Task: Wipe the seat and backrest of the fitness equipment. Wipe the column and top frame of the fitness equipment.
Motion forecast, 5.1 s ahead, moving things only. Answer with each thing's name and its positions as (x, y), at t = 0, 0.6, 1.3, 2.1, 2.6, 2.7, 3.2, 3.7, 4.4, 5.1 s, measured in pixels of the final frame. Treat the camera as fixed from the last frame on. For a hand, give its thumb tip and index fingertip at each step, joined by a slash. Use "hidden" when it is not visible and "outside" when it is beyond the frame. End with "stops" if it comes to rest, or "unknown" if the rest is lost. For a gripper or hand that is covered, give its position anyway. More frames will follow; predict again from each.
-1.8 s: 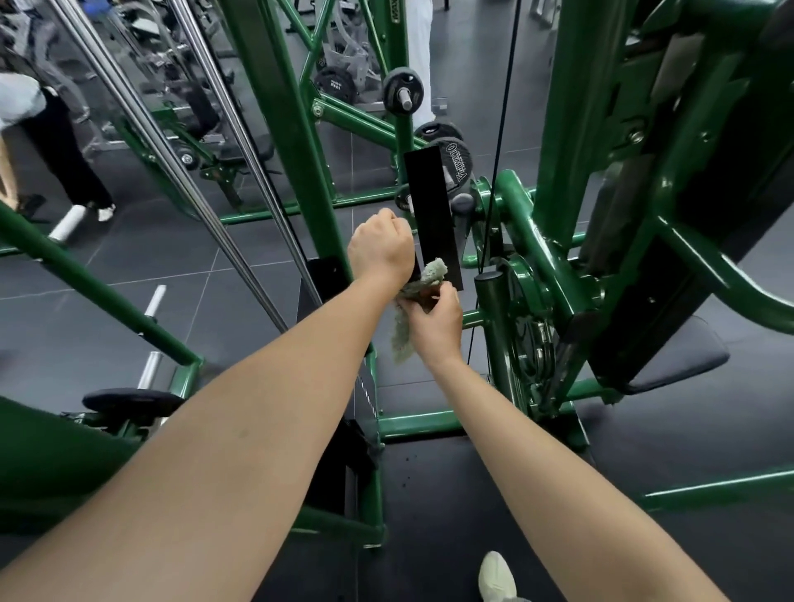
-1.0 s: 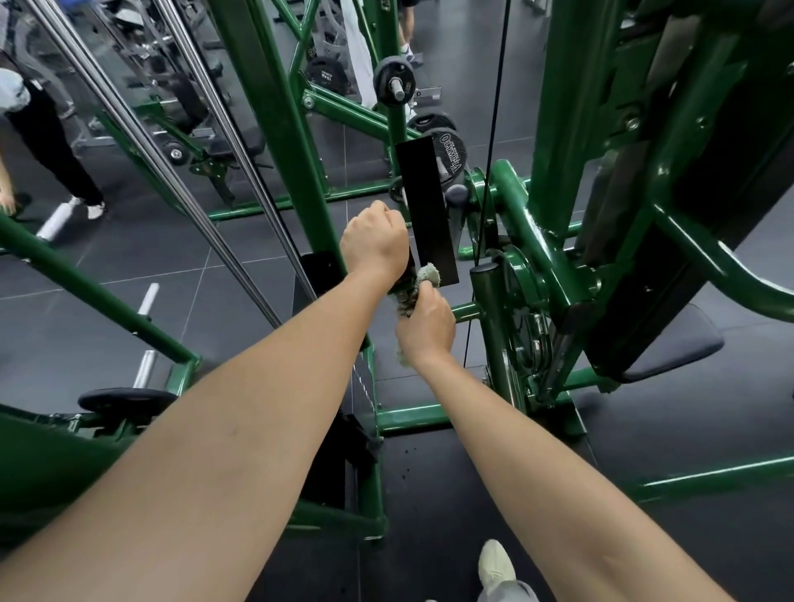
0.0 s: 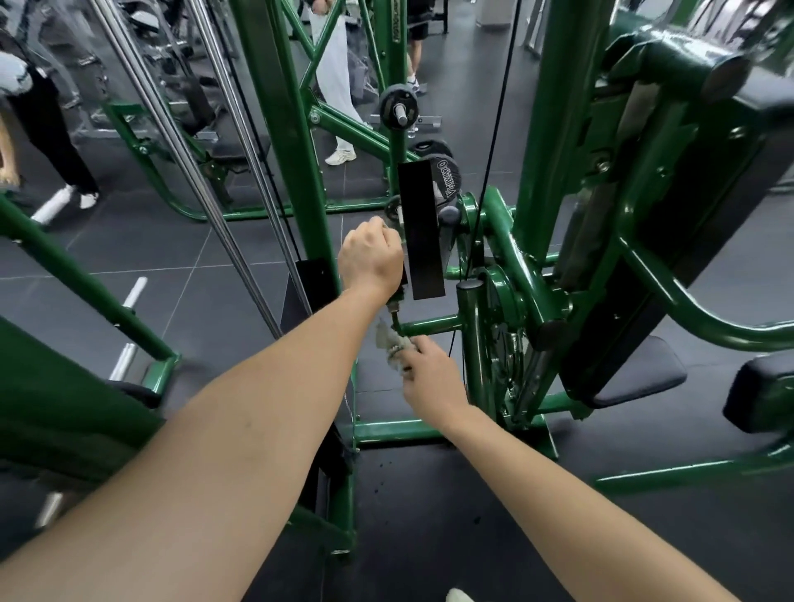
pale green cleaning cloth: (393, 344) (443, 373) (372, 474) outside outside outside outside outside outside outside
left hand: (381, 227)/(382, 243) (408, 320)/(407, 308) (346, 484)/(361, 465) outside outside outside outside outside outside outside
right hand: (412, 374)/(402, 364) (428, 342)/(422, 355) (357, 426)/(365, 417) outside outside outside outside outside outside outside

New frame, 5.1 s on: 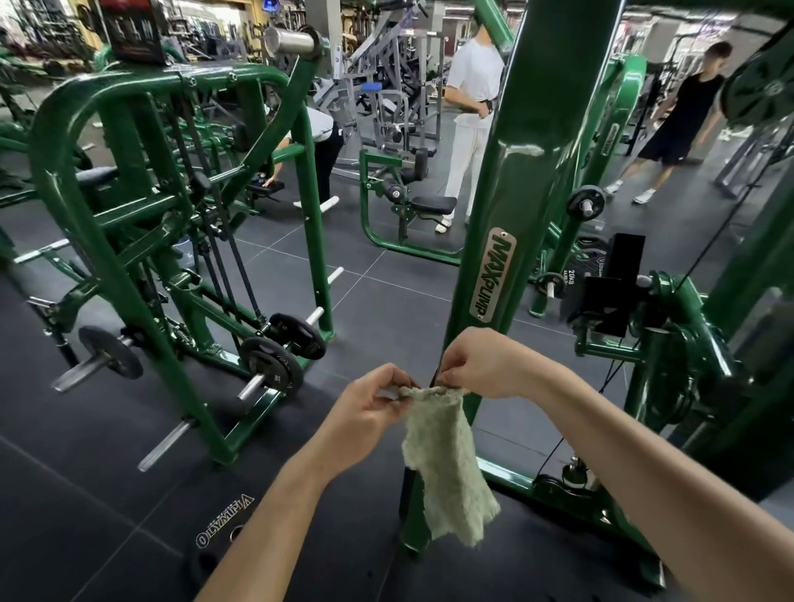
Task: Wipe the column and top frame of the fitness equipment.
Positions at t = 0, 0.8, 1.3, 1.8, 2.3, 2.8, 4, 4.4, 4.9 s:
pale green cleaning cloth: (444, 457) (435, 399) (464, 337) (511, 220) (626, 2) outside outside outside outside
left hand: (410, 403)/(415, 395) (420, 378)/(425, 373) (456, 308)/(436, 253) (520, 168)/(512, 114) outside outside outside outside outside/(569, 39)
right hand: (441, 376)/(444, 386) (459, 313)/(454, 330) (482, 267)/(484, 262) (553, 195)/(554, 160) outside outside outside outside outside

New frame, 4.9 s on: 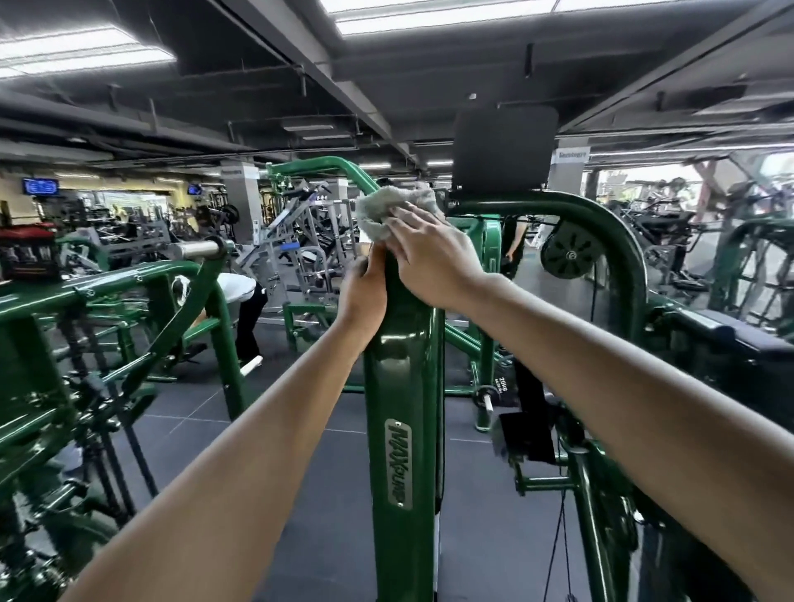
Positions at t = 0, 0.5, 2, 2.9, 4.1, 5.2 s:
pale green cleaning cloth: (392, 211) (389, 203) (387, 231) (388, 282) (384, 294) (390, 443)
left hand: (380, 242)/(406, 267) (375, 247)/(405, 258) (363, 287)/(395, 304) (364, 311)/(392, 331) (365, 361)/(390, 364) (356, 410)/(387, 410)
right hand: (389, 238)/(387, 216) (392, 224)/(396, 210) (386, 270)/(389, 232) (387, 341)/(383, 291) (396, 341)/(378, 301) (403, 486)/(380, 448)

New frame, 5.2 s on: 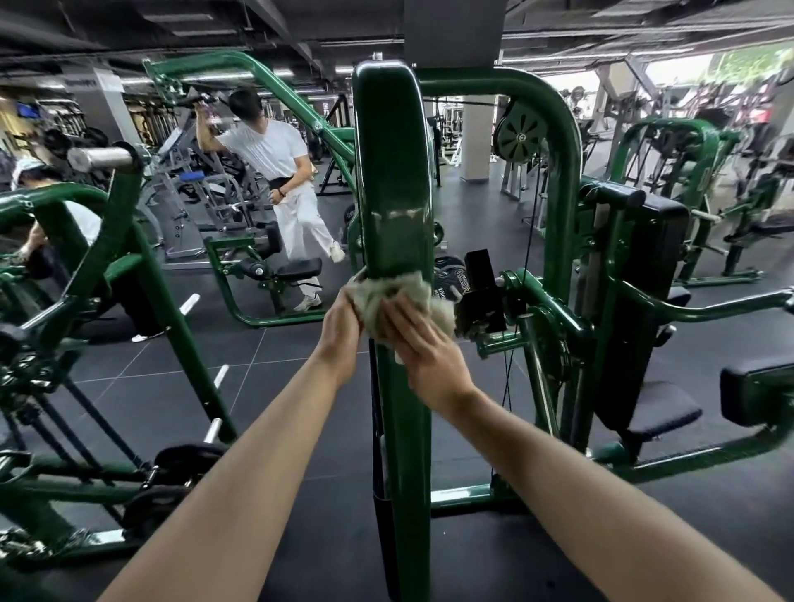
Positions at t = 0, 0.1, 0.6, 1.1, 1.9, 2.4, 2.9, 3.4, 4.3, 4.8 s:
pale green cleaning cloth: (397, 307) (401, 337) (400, 266) (399, 273) (396, 319) (409, 420) (404, 399) (399, 393) (406, 412) (403, 420)
left hand: (364, 281)/(389, 280) (366, 277)/(392, 278) (349, 301)/(382, 290) (353, 300)/(380, 290) (363, 361)/(389, 350) (379, 388)/(411, 390) (384, 401)/(410, 402) (385, 405)/(405, 395) (387, 429)/(399, 415) (388, 460)/(400, 450)
right hand: (413, 340)/(390, 311) (416, 368)/(391, 341) (419, 303)/(398, 271) (424, 311)/(398, 276) (412, 350)/(395, 321) (410, 449)/(399, 422) (404, 430)/(398, 399) (404, 414)/(394, 393) (403, 427)/(401, 410) (411, 434)/(397, 417)

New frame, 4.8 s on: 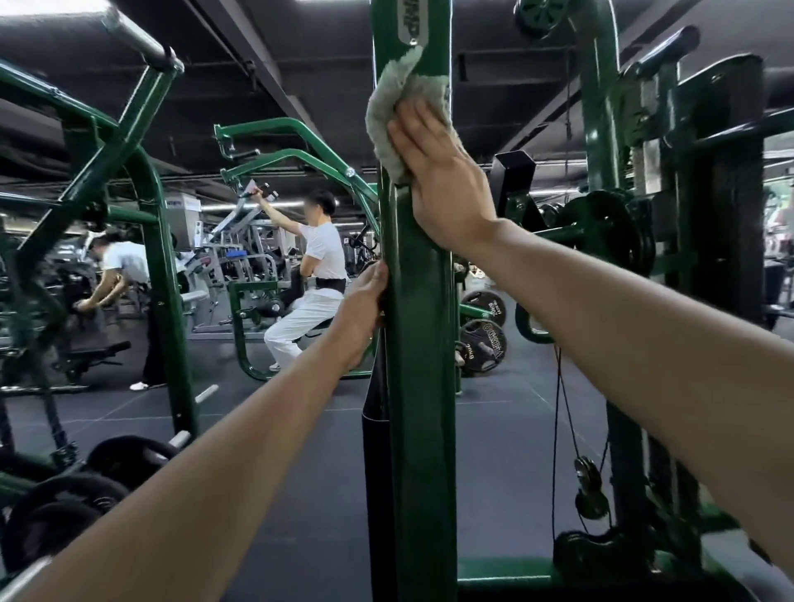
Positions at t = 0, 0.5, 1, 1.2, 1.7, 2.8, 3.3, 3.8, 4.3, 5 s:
pale green cleaning cloth: (407, 112) (415, 311) (424, 361) (413, 343) (427, 448) (422, 481) outside outside outside outside
left hand: (386, 264)/(406, 266) (377, 294)/(411, 294) (375, 337)/(404, 323) (370, 349)/(402, 335) (381, 465)/(389, 426) (389, 587)/(392, 543) outside outside outside outside
right hand: (421, 168)/(399, 114) (415, 348)/(408, 310) (428, 402)/(413, 361) (423, 384)/(406, 346) (433, 494)/(413, 452) (440, 521)/(417, 488) outside outside outside outside

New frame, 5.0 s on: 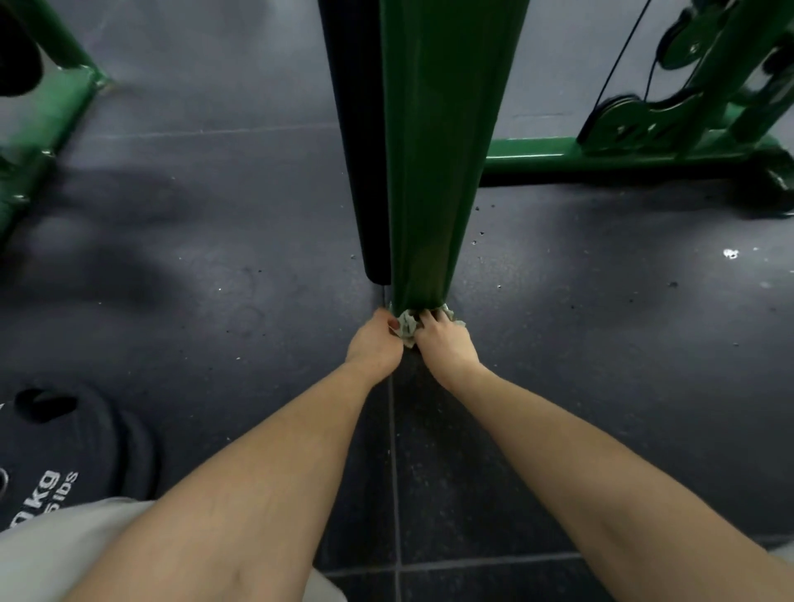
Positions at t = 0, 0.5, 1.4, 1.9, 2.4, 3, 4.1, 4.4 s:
pale green cleaning cloth: (416, 324) (389, 309) (421, 265) outside hidden hidden hidden hidden
left hand: (393, 329)/(397, 327) (379, 328)/(381, 318) (411, 276)/(409, 264) outside unknown
right hand: (431, 342)/(421, 325) (406, 334)/(395, 311) (441, 299)/(430, 273) outside unknown

